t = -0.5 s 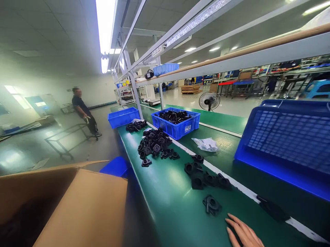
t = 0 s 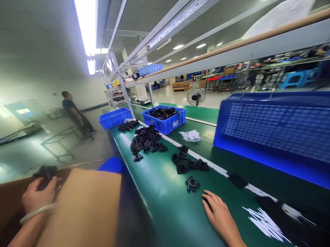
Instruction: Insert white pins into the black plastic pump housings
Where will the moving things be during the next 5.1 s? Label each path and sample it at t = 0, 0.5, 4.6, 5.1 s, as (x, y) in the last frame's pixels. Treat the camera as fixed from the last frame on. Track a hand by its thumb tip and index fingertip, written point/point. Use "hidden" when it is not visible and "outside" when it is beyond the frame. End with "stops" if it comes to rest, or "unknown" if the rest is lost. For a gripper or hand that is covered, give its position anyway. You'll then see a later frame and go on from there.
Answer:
handful of black plastic pump housings: (45, 175) (177, 152) hidden hidden
left hand: (55, 175)/(53, 175) (176, 158)/(179, 155) unknown

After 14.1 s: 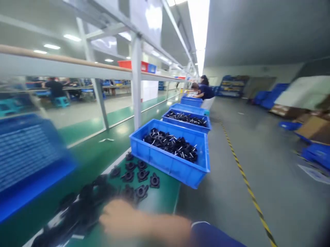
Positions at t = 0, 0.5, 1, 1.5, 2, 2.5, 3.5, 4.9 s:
right hand: (105, 230)/(108, 221) (97, 234)/(92, 234) outside outside outside outside (81, 240)/(74, 235) unknown

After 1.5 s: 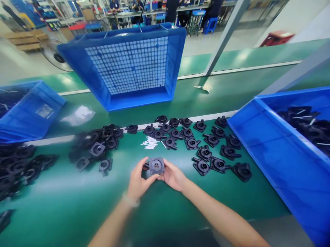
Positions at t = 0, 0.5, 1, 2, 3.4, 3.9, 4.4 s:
black plastic pump housing: (156, 166) (156, 168) (156, 167) (155, 166) hidden hidden (148, 165)
right hand: (161, 159)/(154, 162) (161, 160)/(156, 163) (161, 160)/(156, 163) (164, 150)/(161, 144) unknown

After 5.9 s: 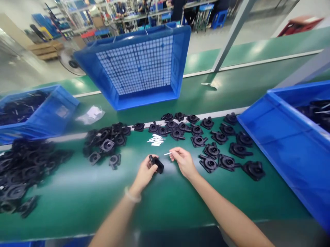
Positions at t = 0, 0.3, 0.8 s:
small white pin: (168, 154) (163, 160) (162, 164)
right hand: (171, 152)/(169, 153) (167, 158)/(165, 159) (164, 161)/(163, 163)

